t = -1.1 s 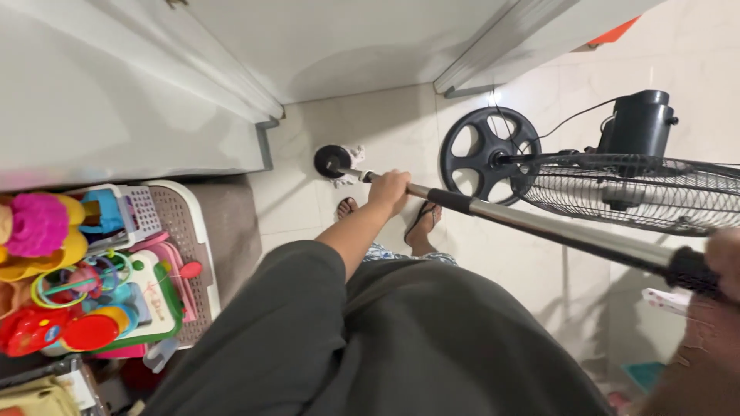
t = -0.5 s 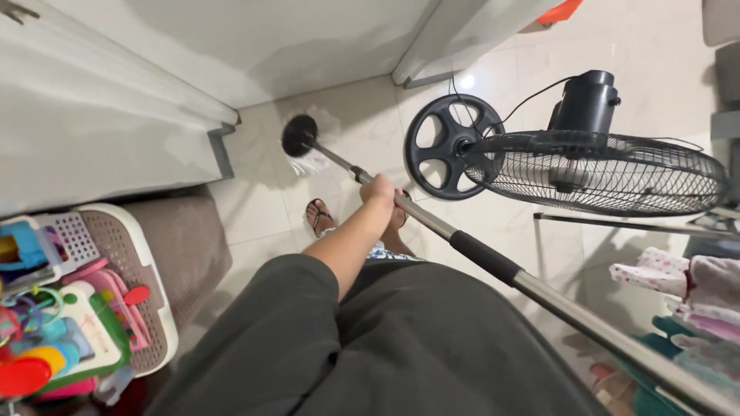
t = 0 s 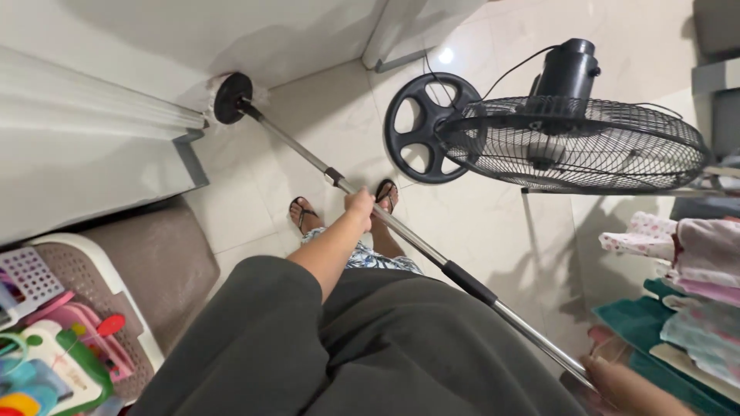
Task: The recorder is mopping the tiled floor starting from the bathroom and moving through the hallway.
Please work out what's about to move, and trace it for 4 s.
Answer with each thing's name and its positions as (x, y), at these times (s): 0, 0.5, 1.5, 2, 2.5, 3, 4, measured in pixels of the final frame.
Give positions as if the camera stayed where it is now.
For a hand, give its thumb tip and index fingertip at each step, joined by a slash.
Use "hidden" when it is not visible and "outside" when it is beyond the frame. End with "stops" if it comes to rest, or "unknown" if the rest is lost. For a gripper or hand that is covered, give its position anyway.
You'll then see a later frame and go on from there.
spin mop with metal handle and round black head: (345, 185) (334, 166) (281, 164) (402, 140) (277, 165) (413, 137) (384, 140)
left hand: (365, 183)/(369, 189) (379, 205)/(378, 212) (338, 198)/(335, 199) (434, 186)/(431, 186) (328, 190)/(329, 194) (440, 169)/(438, 170) (412, 173)/(412, 174)
right hand: (570, 381)/(557, 349) (396, 261)/(407, 258) (391, 266)/(403, 267) (458, 274)/(468, 281) (388, 253)/(400, 255) (460, 253)/(473, 263) (437, 237)/(447, 245)

